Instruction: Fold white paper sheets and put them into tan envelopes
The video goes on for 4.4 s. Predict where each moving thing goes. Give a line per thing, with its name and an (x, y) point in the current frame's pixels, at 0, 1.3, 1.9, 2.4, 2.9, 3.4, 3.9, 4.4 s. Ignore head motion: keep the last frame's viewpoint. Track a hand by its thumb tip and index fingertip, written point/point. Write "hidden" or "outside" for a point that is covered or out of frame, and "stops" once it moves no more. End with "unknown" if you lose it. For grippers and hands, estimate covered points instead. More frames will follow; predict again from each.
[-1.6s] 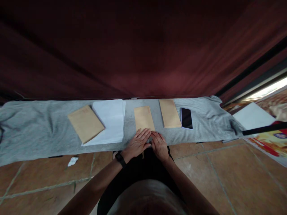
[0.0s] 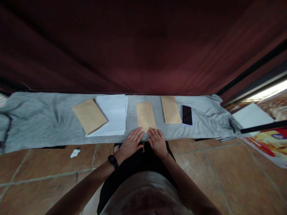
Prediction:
tan envelope: (146, 117) (146, 116) (141, 112) (140, 120) (146, 119) stops
left hand: (142, 144)/(144, 133) (143, 133)/(145, 128) (144, 126)/(145, 126) (149, 132)/(148, 131) (144, 131)/(140, 132) (143, 131)/(139, 128) (143, 137)/(144, 134) (148, 144)/(148, 133)
right hand: (149, 139)/(147, 131) (157, 128)/(155, 124) (155, 127)/(153, 126) (149, 131)/(150, 129) (154, 130)/(155, 129) (150, 137)/(147, 130) (149, 140)/(146, 131) (152, 140)/(150, 131)

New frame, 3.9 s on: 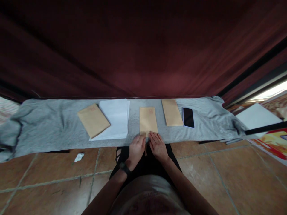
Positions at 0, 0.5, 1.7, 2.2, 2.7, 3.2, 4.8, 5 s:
tan envelope: (148, 121) (148, 121) (148, 121) (149, 119) (171, 110) (173, 111) (172, 111) (170, 111)
left hand: (145, 140)/(146, 137) (150, 147)/(150, 136) (143, 135)/(141, 131) (149, 131)/(145, 124) (151, 134)/(152, 132) (149, 135)/(151, 134) (172, 126)/(170, 119) (169, 128)/(167, 120)
right hand: (151, 143)/(148, 134) (154, 143)/(152, 134) (154, 141)/(154, 133) (155, 137)/(154, 128) (169, 124)/(168, 129) (171, 121)/(171, 125) (173, 112)/(172, 111) (174, 114)/(173, 112)

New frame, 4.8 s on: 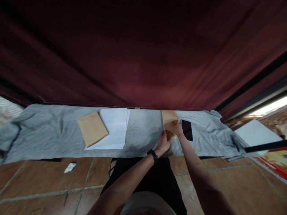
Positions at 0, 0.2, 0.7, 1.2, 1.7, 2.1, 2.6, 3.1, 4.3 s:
white paper sheet: (113, 128) (113, 128) (113, 128) (113, 128) (112, 128) (115, 131) (143, 135) (141, 137) (112, 130)
white paper sheet: hidden hidden hidden hidden hidden (116, 132) (144, 136) (143, 137) (149, 132)
left hand: (170, 139)/(168, 131) (167, 140)/(166, 132) (104, 139)/(92, 132) (114, 147)/(117, 143) (113, 146)/(116, 145) (122, 151)/(125, 148) (131, 149)/(130, 142) (131, 145)/(129, 146) (98, 133)/(93, 130)
right hand: (172, 124)/(171, 123) (173, 126)/(171, 124) (154, 146)/(153, 139) (153, 143)/(151, 137) (125, 139)/(121, 138) (129, 133)/(126, 137) (156, 141)/(156, 142) (156, 141)/(156, 145) (163, 139)/(162, 139)

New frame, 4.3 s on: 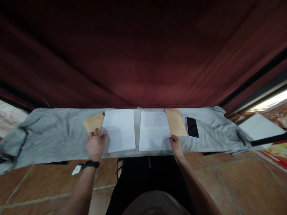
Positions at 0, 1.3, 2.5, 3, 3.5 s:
white paper sheet: (119, 130) (119, 128) (119, 128) (122, 112) (120, 113)
left hand: (106, 134)/(101, 130) (146, 140)/(146, 132) (143, 143)/(141, 135) (129, 121)/(126, 114) (123, 122)/(126, 121)
right hand: (170, 137)/(168, 137) (173, 123)/(177, 117) (158, 140)/(158, 133) stops

